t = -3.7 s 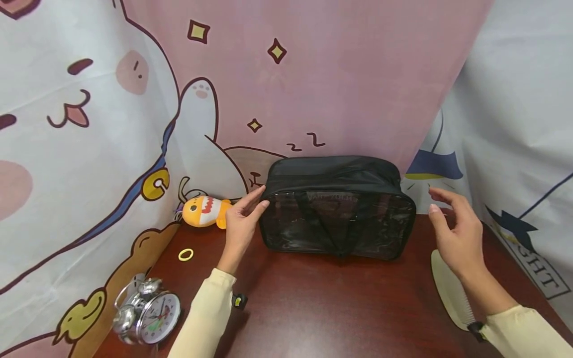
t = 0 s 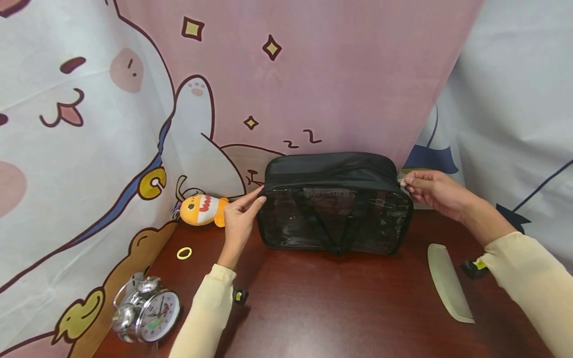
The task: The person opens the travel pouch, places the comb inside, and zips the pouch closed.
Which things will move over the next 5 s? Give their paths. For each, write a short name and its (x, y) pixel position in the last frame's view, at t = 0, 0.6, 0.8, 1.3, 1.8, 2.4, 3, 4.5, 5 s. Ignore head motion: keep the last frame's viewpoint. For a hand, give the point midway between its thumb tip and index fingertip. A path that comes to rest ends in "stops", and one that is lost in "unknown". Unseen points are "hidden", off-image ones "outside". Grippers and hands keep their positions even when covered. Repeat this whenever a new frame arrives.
right hand: (412, 183) (401, 174) (400, 170) (391, 166) (383, 163) (367, 158) (356, 159) (309, 167) (293, 167)

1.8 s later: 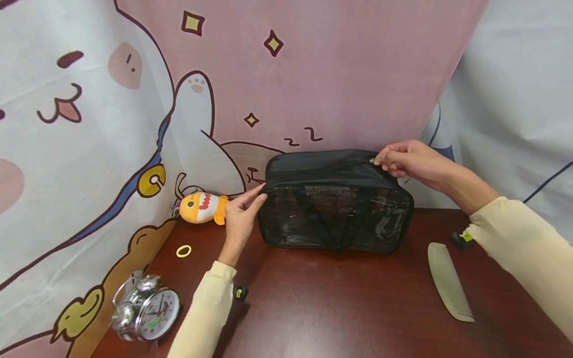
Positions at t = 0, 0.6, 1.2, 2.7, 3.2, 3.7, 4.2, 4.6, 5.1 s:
right hand: (384, 161) (369, 156) (358, 157) (310, 165) (295, 165) (284, 166) (280, 169) (278, 169) (288, 159)

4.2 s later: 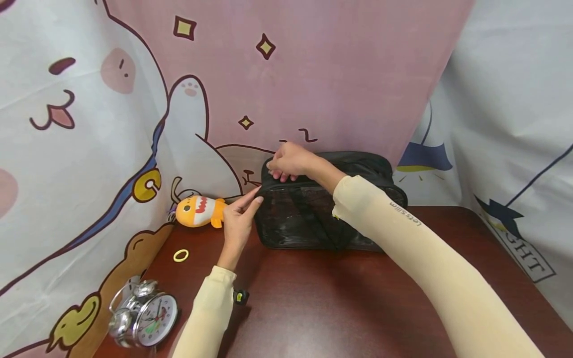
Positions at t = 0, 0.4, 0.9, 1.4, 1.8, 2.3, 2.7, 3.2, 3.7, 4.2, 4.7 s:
pale green comb: (442, 283) (442, 283) (442, 283) (442, 283) (442, 283) (442, 283) (442, 283) (442, 283) (442, 283) (432, 278) (428, 275)
left hand: (266, 192) (266, 193) (266, 193) (266, 192) (266, 193) (265, 192) (266, 193) (270, 168) (308, 175) (309, 178) (310, 179)
right hand: (275, 171) (272, 171) (282, 161) (332, 140) (407, 142) (451, 206) (458, 245) (463, 255) (462, 268) (458, 274) (454, 278)

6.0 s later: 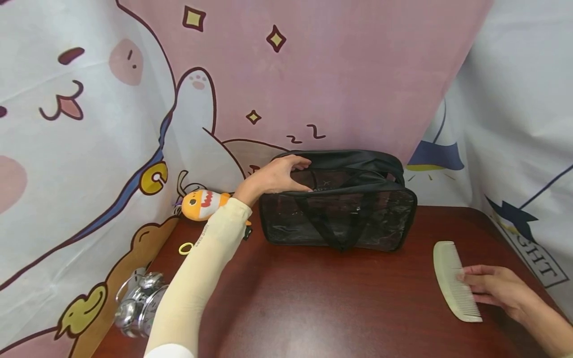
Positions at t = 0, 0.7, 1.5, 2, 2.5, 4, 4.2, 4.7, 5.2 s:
pale green comb: (455, 281) (454, 278) (439, 217) (424, 151) (384, 114) (336, 174) (340, 228) stops

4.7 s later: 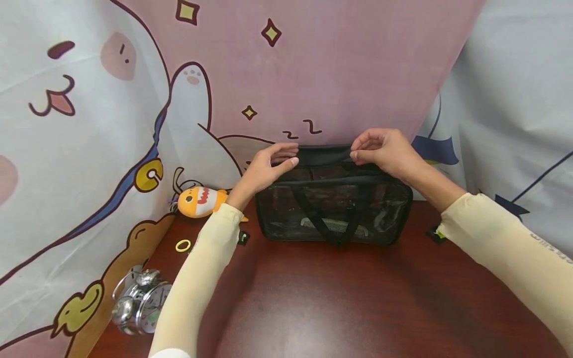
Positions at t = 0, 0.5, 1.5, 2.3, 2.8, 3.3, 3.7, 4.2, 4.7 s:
left hand: (303, 152) (271, 159) (267, 188) stops
right hand: (358, 153) (355, 150) (321, 141) (271, 165) (266, 170) (275, 173) (281, 171) (283, 173) (286, 165)

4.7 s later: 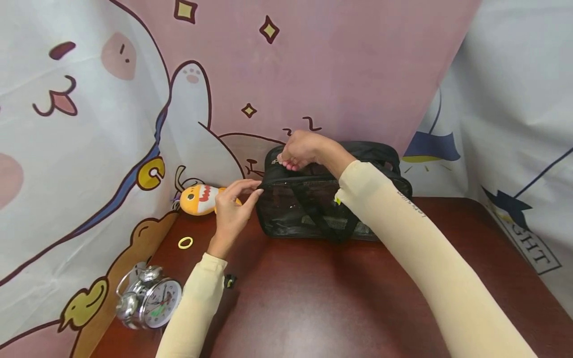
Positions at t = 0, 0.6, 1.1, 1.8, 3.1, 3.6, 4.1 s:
right hand: (286, 163) (308, 151) (338, 145) (382, 147) (423, 189) (420, 198) (418, 199)

